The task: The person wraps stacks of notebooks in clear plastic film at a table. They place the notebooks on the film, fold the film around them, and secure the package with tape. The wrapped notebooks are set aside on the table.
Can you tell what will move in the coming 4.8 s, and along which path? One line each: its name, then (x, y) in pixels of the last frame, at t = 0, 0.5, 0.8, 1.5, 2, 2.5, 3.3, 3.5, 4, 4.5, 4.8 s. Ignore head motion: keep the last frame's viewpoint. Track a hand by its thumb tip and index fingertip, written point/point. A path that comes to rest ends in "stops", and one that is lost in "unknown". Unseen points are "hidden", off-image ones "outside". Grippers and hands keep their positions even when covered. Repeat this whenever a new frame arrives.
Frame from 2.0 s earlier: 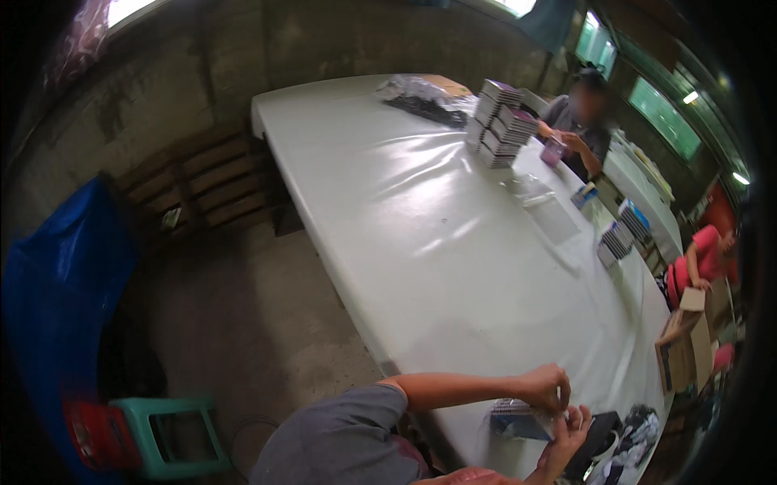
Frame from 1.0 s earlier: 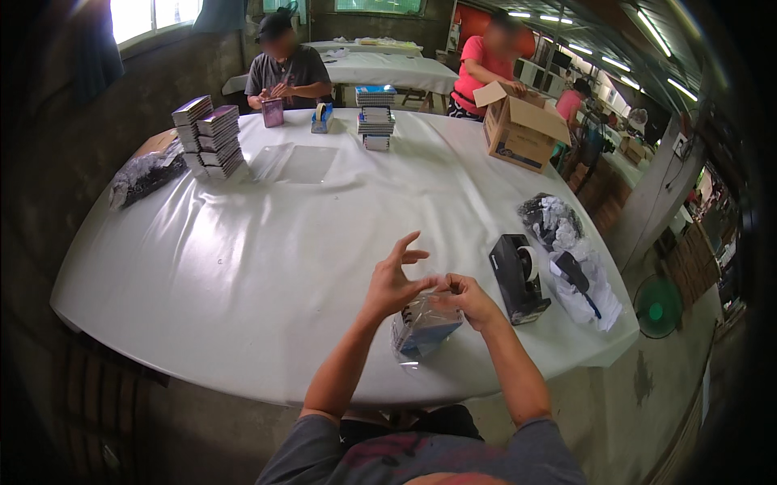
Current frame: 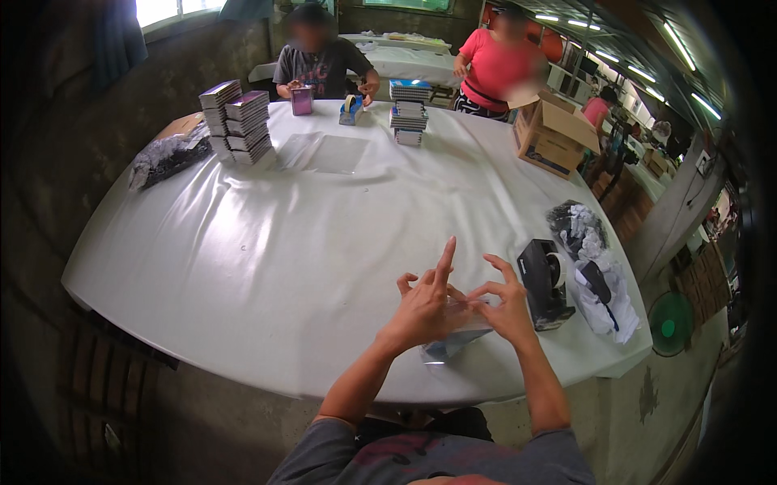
blue notebook stack in clear film: (456, 332) (461, 325) (466, 319) (473, 320) (469, 321) (464, 322) (463, 325) (464, 324) (462, 323) (468, 320) (464, 316)
strip of clear tape: hidden hidden hidden hidden hidden hidden (576, 339) (568, 337) (527, 332) (477, 318) (464, 317)
left hand: (467, 317)/(449, 241) (459, 333)/(468, 280) (459, 332)/(464, 321) (458, 333)/(463, 324) (459, 332)/(464, 323) (449, 332)/(458, 318) (448, 330)/(458, 318) (449, 331)/(458, 317) (447, 328)/(461, 312) (458, 333)/(457, 301) (460, 340)/(453, 302)
right hand: (467, 307)/(472, 300) (487, 330)/(474, 322) (511, 343)/(496, 322) (568, 298)/(562, 306) (581, 308)/(573, 309) (568, 323)/(560, 314) (579, 344)/(581, 336) (571, 343)/(575, 334) (534, 334)/(535, 326) (498, 321)/(478, 328) (472, 320)/(455, 331)

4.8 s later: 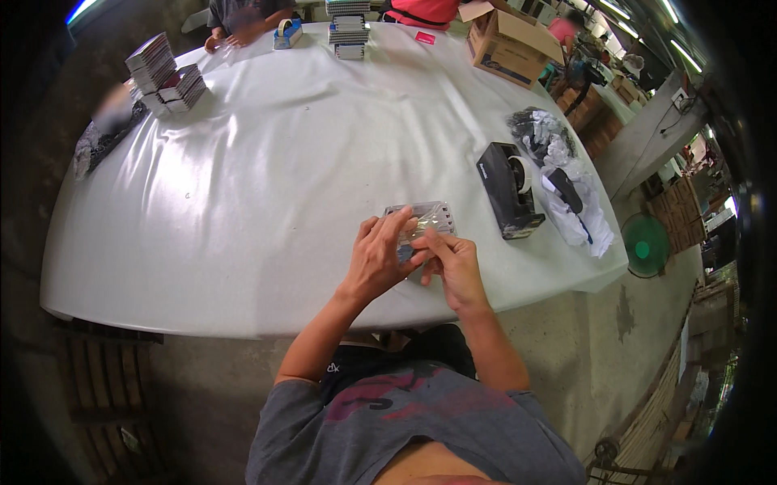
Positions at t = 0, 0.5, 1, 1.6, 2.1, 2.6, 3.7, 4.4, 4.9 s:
blue notebook stack in clear film: (422, 226) (427, 224) (422, 234) (409, 230) (415, 241) (434, 237) (425, 270) (423, 264) (422, 256)
left hand: (422, 253)/(406, 210) (414, 257)/(426, 221) (411, 268)/(423, 218) (406, 259)/(413, 219) (420, 239)/(440, 175) (421, 269)/(365, 189) (387, 234)/(375, 190) (362, 235)/(378, 192) (369, 225)/(383, 184)
right hand: (431, 228)/(414, 242) (428, 231)/(415, 241) (417, 243)/(410, 263) (396, 241)/(398, 266) (380, 268)/(394, 278) (428, 268)/(425, 227) (426, 260)/(446, 198) (455, 224)/(454, 182) (459, 213)/(458, 172)

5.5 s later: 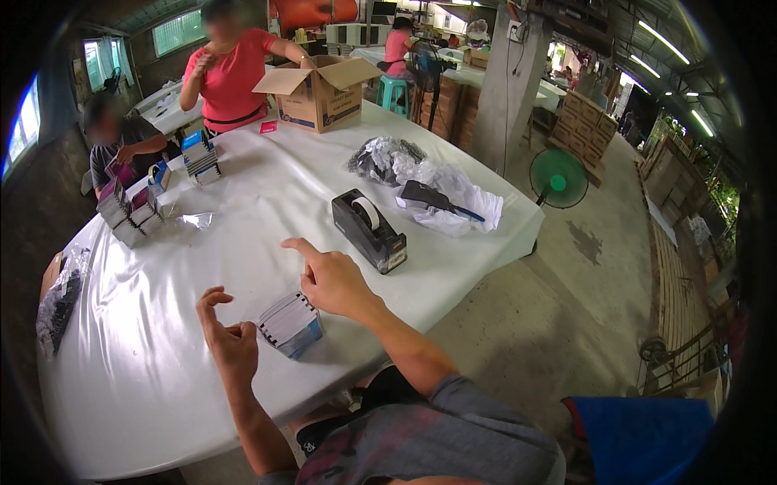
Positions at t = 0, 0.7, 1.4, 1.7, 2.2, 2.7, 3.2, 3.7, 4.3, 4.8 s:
left hand: (240, 326)/(229, 295) (240, 324)/(230, 299) (277, 365)/(245, 338) (297, 375)/(266, 338) (284, 381)/(278, 336) (286, 365)/(294, 323) (283, 366)/(293, 321) (284, 366)/(294, 319) (276, 378)/(280, 331) (290, 361)/(294, 319)
right hand: (305, 277)/(287, 240) (304, 275)/(286, 235) (326, 347)/(315, 304) (323, 349)/(300, 313) (332, 352)/(294, 334) (337, 356)/(301, 352) (291, 298)/(277, 296) (312, 285)/(302, 265) (335, 349)/(306, 322) (330, 344)/(301, 322)

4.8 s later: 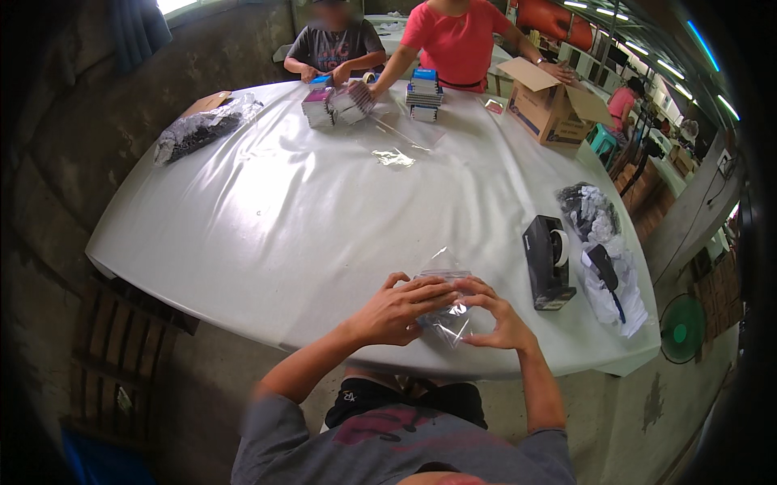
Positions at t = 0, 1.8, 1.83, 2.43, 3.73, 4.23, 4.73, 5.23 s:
strip of clear tape: hidden hidden hidden hidden (566, 298) (548, 311) (455, 278) hidden
left hand: (417, 327)/(455, 297) (420, 322)/(455, 296) (420, 323)/(453, 296) (426, 320)/(456, 297) (421, 326)/(454, 299) (412, 331)/(459, 300) (396, 333)/(455, 299) (395, 334)/(455, 300)
right hand: (464, 339)/(459, 304) (565, 274)/(567, 283) (563, 275)/(564, 285) (568, 277)/(566, 279) (563, 304)/(565, 305) (553, 301)/(575, 275) (460, 280)/(461, 216) (481, 294)/(486, 232)

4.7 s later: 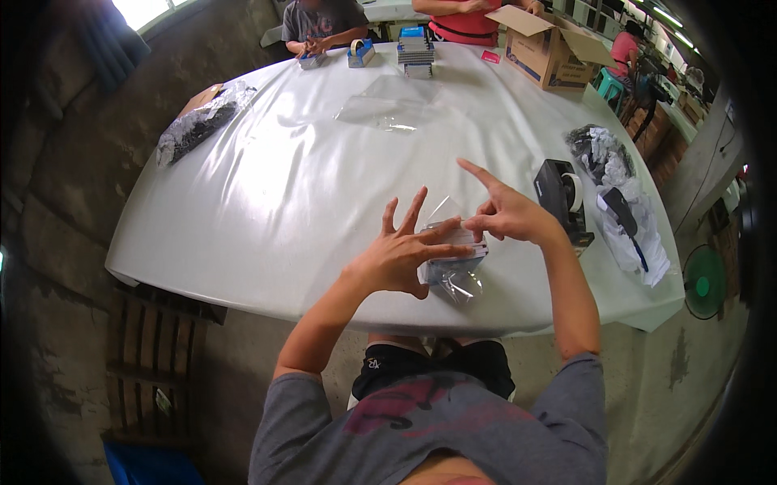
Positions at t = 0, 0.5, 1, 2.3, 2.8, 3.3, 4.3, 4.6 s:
left hand: (411, 292)/(467, 252) (410, 293)/(468, 253) (426, 289)/(463, 247) (456, 233)/(447, 229) (447, 208)/(429, 183) (447, 218)/(449, 221) (443, 225)/(438, 229) (441, 233)/(441, 229)
right hand: (470, 231)/(465, 165) (495, 244)/(493, 180) (461, 255)/(457, 248) (460, 234)/(478, 189) (451, 228)/(473, 177) (460, 211)/(470, 185) (450, 229)/(451, 231) (451, 232)/(454, 233)

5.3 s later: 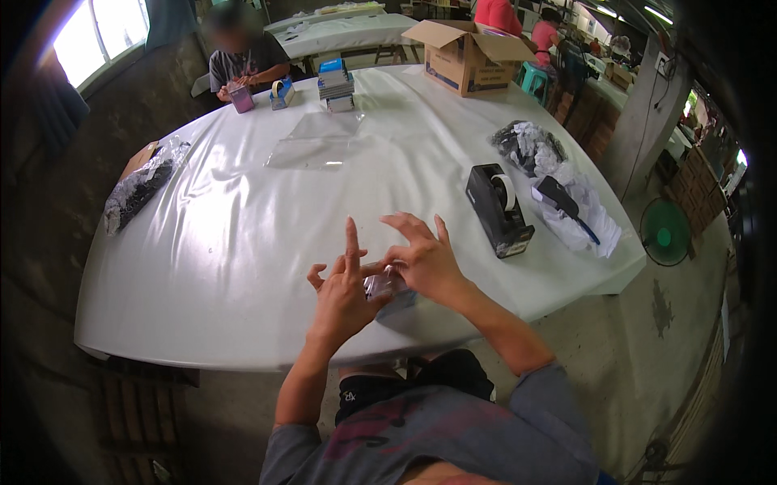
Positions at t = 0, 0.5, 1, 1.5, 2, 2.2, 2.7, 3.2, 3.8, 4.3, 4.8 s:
strip of clear tape: hidden hidden hidden hidden (524, 257) (536, 267) (471, 269) (392, 274) (398, 281) (398, 289) hidden
left hand: (384, 293)/(355, 227) (379, 294)/(391, 274) (381, 297)/(393, 275) (383, 295)/(392, 276) (386, 295)/(392, 275) (383, 296)/(391, 276) (388, 297)/(388, 270) (387, 298)/(373, 260) (387, 305)/(393, 269) (384, 304)/(395, 272) (392, 315)/(390, 273)
right hand: (393, 266)/(391, 261) (458, 284)/(441, 266) (516, 217)/(518, 228) (538, 228)/(533, 227) (530, 258)/(524, 257) (540, 272)/(542, 269) (470, 267)/(463, 264) (396, 279)/(388, 295) (401, 285)/(391, 300) (398, 298)/(392, 315) (391, 308)/(401, 326)

